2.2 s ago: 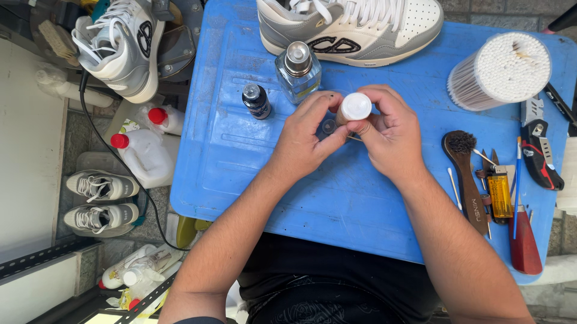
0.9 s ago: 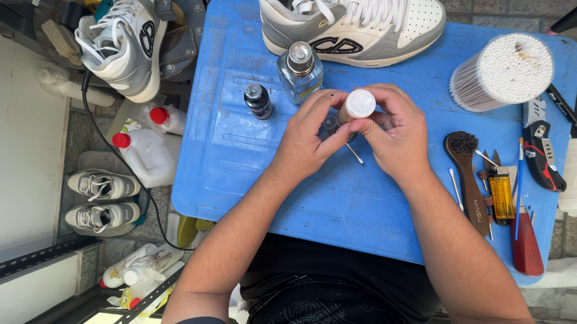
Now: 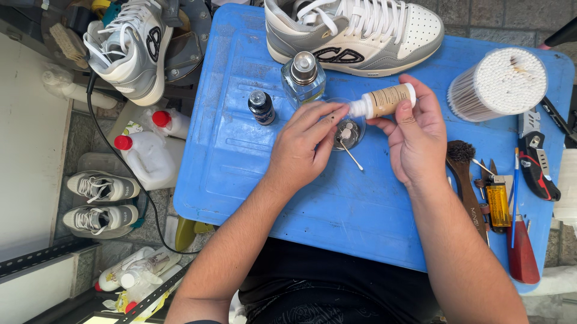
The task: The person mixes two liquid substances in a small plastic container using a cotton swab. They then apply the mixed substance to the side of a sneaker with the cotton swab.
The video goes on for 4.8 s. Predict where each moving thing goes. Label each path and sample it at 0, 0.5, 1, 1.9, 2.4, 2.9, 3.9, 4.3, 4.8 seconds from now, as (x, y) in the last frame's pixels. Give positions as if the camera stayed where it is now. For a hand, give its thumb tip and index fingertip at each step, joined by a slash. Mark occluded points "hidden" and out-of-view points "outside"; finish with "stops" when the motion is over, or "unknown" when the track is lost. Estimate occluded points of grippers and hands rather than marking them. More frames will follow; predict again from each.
small white bottle with tan label: (385, 101) (357, 124) (213, 67) (232, 59) stops
cotton swab: (351, 156) (351, 156) (351, 156) (360, 146) (368, 135) (359, 147) (374, 136) (363, 141) (370, 132)
left hand: (333, 130)/(346, 106) (350, 150)/(325, 100) (229, 76)/(172, 37) (247, 119)/(236, 103) (314, 147)/(318, 136) (319, 145)/(316, 136) (314, 143)/(316, 136) stops
right hand: (403, 100)/(403, 78) (370, 139)/(379, 112) (356, 167)/(370, 151) (365, 156)/(368, 145) (373, 146)/(371, 136) (370, 151)/(366, 141) (372, 143)/(372, 136) (368, 147)/(368, 139) (371, 145)/(373, 138)

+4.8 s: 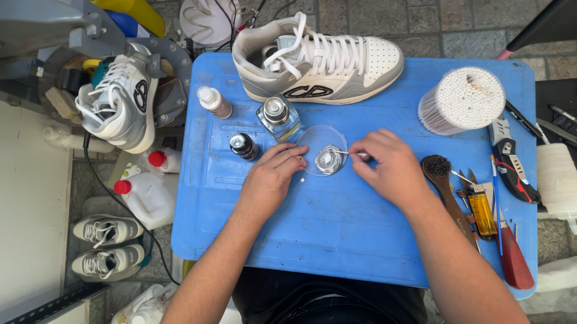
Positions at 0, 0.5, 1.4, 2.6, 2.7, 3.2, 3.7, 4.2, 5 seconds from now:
cotton swab: (350, 153) (353, 162) (346, 165) (350, 157) (350, 167) (346, 168) (342, 168) (346, 167) (355, 158)

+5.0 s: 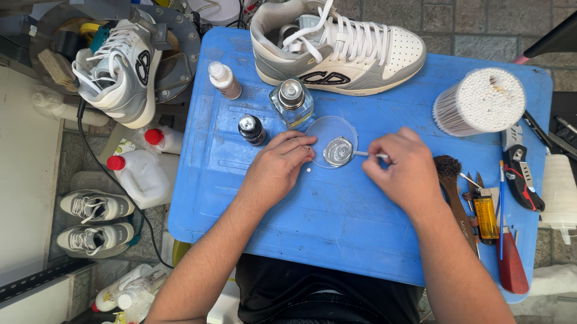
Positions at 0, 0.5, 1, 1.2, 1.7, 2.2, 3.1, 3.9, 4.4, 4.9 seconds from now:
cotton swab: (368, 155) (367, 153) (366, 148) (362, 157) (359, 157) (362, 151) (361, 144) (366, 144) (361, 143) (352, 152)
right hand: (366, 162)/(369, 156) (364, 162)/(366, 156) (365, 155)/(367, 150) (360, 161)/(361, 155) (357, 162)/(359, 157) (365, 156)/(366, 151) (363, 153)/(364, 148) (365, 149)/(366, 144) (362, 149)/(364, 143) (492, 111)/(516, 96)

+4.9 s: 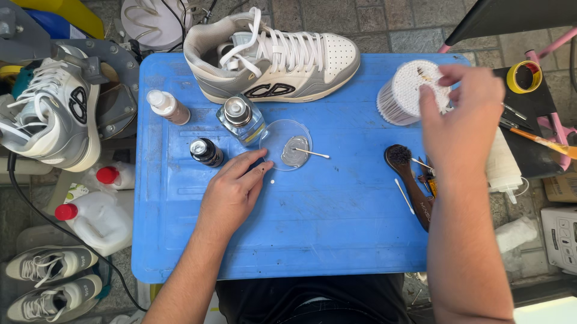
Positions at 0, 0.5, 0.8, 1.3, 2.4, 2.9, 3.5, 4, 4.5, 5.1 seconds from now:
cotton swab: hidden (453, 74) (327, 169) (287, 185) (286, 189) (287, 186) (364, 173) hidden hidden hidden
left hand: (263, 178)/(270, 164) (260, 178)/(268, 162) (259, 178)/(270, 162) (258, 180)/(269, 162) (256, 180)/(270, 162) (256, 182)/(270, 162) (260, 178)/(270, 164) (280, 177)/(280, 165) (274, 175)/(272, 168) (274, 176)/(272, 169)
right hand: (425, 99)/(442, 82) (474, 88)/(473, 85) (348, 177)/(353, 175) (297, 193)/(297, 187) (294, 196)/(293, 188) (295, 192)/(296, 187) (379, 183)/(381, 178) (385, 179)/(397, 172) (322, 167)/(319, 158) (325, 161)/(322, 155)

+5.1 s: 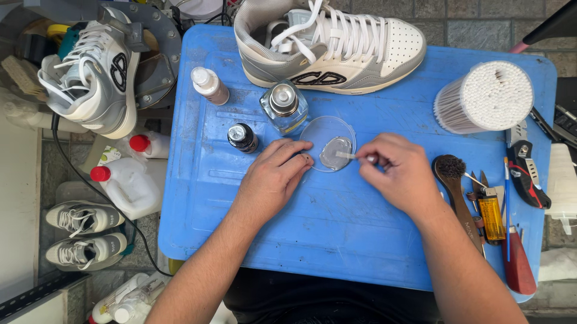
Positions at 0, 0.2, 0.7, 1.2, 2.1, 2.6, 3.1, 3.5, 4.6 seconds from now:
cotton swab: (354, 157) (360, 154) (356, 162) (360, 158) (358, 149) (365, 152) (345, 165) (361, 159) (355, 161)
right hand: (367, 161)/(364, 154) (369, 162)/(367, 154) (364, 164)/(364, 156) (364, 163)/(363, 154) (366, 162)/(367, 155) (365, 160)/(365, 154) (358, 172)/(358, 164) (362, 167)/(359, 160) (362, 164)/(366, 161)

